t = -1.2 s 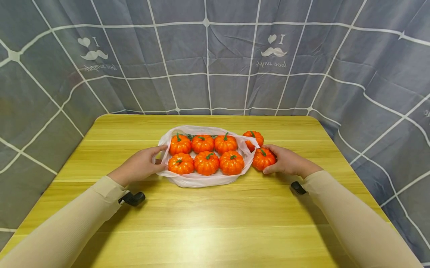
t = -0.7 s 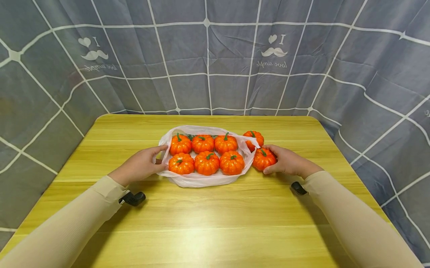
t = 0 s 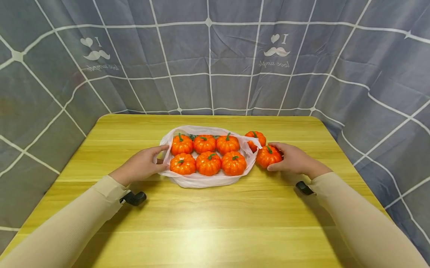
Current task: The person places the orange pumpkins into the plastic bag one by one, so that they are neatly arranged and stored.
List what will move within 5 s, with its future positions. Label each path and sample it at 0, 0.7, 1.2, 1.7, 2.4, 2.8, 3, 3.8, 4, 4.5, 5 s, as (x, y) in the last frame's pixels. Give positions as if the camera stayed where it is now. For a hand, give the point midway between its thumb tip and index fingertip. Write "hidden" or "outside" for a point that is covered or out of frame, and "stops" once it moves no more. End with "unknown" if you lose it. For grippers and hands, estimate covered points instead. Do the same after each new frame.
small orange pumpkin: (268, 156) (268, 133) (230, 134) (202, 140) (194, 145) stops
right hand: (266, 156) (264, 132) (228, 133) (199, 138) (192, 143) (191, 143) (191, 143) (206, 125) (228, 112) (257, 123) (255, 136)

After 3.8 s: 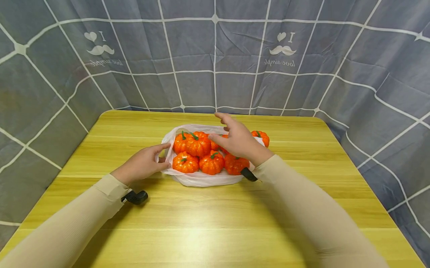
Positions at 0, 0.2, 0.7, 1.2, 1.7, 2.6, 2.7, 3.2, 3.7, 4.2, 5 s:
small orange pumpkin: (261, 138) (261, 138) (261, 138) (261, 138) (260, 140) (260, 140) (260, 140) (261, 139) (264, 132) (257, 118) (227, 136)
right hand: (210, 123) (233, 110) (261, 122) (259, 136) (257, 139) (257, 140) (257, 140) (259, 139) (263, 130) (256, 117) (225, 134)

